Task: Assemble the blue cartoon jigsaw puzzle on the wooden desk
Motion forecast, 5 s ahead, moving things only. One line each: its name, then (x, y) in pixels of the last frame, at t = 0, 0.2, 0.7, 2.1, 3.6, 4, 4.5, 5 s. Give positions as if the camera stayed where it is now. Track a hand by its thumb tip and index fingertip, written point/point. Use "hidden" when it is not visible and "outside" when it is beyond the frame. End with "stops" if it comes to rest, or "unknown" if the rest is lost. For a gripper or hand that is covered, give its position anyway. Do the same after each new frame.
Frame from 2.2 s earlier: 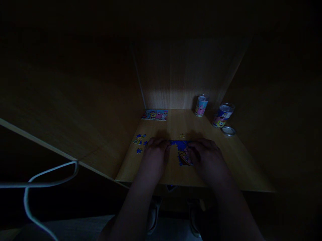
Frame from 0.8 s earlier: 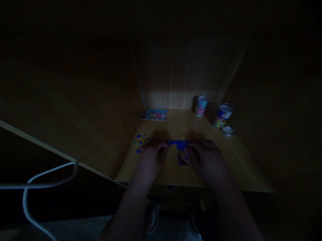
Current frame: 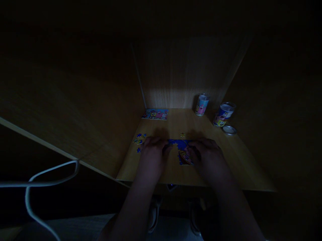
left hand: (170, 148)/(170, 146) (169, 148)/(169, 146) (162, 144)/(167, 142) (166, 146)/(169, 145) (164, 147)/(170, 145) (162, 147)/(169, 143) (150, 150)/(158, 142) (159, 149)/(161, 147)

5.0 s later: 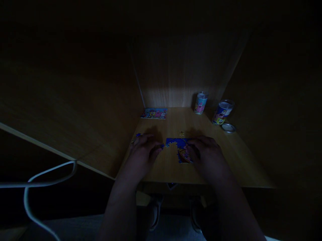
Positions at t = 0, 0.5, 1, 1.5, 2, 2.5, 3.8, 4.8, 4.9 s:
blue jigsaw piece: (162, 146) (160, 144) (170, 143) (174, 144) (208, 136) (217, 141) (217, 142) (214, 142) (214, 142)
blue jigsaw piece with light markings: hidden hidden hidden hidden (144, 143) (144, 143) (149, 144) (166, 146) (167, 146)
left hand: (158, 149)/(160, 146) (157, 147)/(157, 148) (168, 147)/(166, 147) (150, 143)/(152, 143) (134, 166)/(142, 161) (131, 164)/(141, 154) (148, 147)/(151, 145) (164, 146)/(167, 143) (165, 146)/(168, 141)
right hand: (190, 147)/(188, 146) (191, 146)/(188, 144) (176, 150)/(173, 145) (179, 144)/(175, 145) (213, 139)/(211, 136) (221, 142)/(219, 139) (222, 143)/(220, 139) (177, 149)/(171, 145) (173, 151)/(169, 147)

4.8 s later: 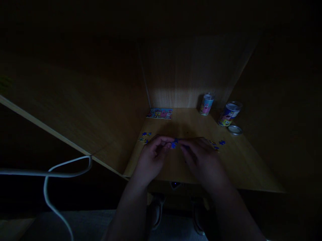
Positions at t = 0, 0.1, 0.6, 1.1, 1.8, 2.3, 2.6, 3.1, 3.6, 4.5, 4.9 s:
left hand: (171, 145)/(174, 142) (172, 145)/(175, 140) (176, 146)/(175, 145) (175, 146)/(175, 146) (171, 150)/(178, 149) (172, 151)/(179, 150) (172, 150)/(178, 151) (172, 151)/(177, 152) (178, 154)/(176, 150) (171, 149)/(180, 146) (171, 150)/(179, 149)
right hand: (184, 149)/(179, 145) (180, 150)/(176, 146) (184, 146)/(180, 143) (178, 149)/(178, 144) (181, 148)/(180, 144) (182, 146)/(180, 144) (180, 147)/(180, 146) (177, 149)/(179, 148) (178, 147)/(178, 149) (182, 147)/(179, 148) (181, 148)/(177, 149)

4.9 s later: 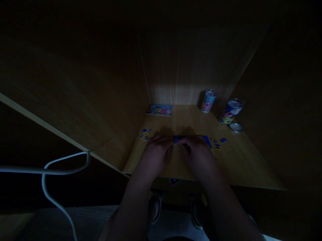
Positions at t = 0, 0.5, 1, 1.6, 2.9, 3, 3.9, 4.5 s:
blue jigsaw piece: (223, 140) (223, 140) (223, 140) (223, 140) hidden hidden (180, 140) (181, 141)
right hand: (181, 145)/(177, 146) (181, 145)/(177, 143) (180, 145)/(176, 143) (187, 145)/(179, 140) (222, 140)/(225, 141) (224, 140)/(225, 140) (185, 141)/(182, 142) (189, 144)/(182, 144)

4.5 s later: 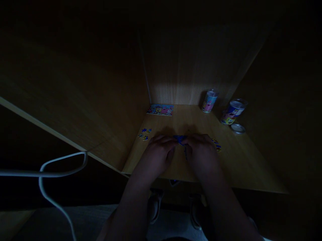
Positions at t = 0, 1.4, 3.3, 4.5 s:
left hand: (175, 148)/(183, 147) (140, 151)/(152, 144) (138, 158)/(147, 149) (164, 161)/(165, 162)
right hand: (189, 145)/(182, 144) (193, 142)/(187, 139) (191, 142)/(186, 140) (191, 143)/(185, 141)

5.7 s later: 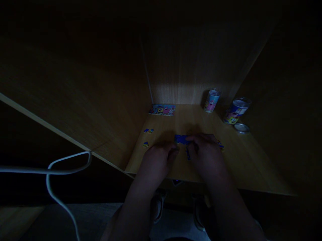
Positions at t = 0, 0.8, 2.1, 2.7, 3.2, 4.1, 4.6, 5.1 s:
blue patterned jigsaw piece: hidden (176, 152) (178, 154) (173, 156) (169, 157) stops
blue and yellow jigsaw piece: (145, 144) (145, 144) (145, 144) (145, 144) (154, 143) (170, 142) (165, 138) (164, 138)
left hand: (176, 153)/(178, 152) (154, 151)/(156, 152) (171, 156)/(169, 155) (147, 164)/(151, 165) (142, 156)/(152, 150) (166, 146)/(170, 146) (162, 142)/(165, 142) (152, 141)/(157, 137)
right hand: (192, 143)/(186, 141) (193, 143)/(187, 141) (193, 143)/(187, 141) (182, 153)/(175, 159) (180, 160)/(170, 165) unknown

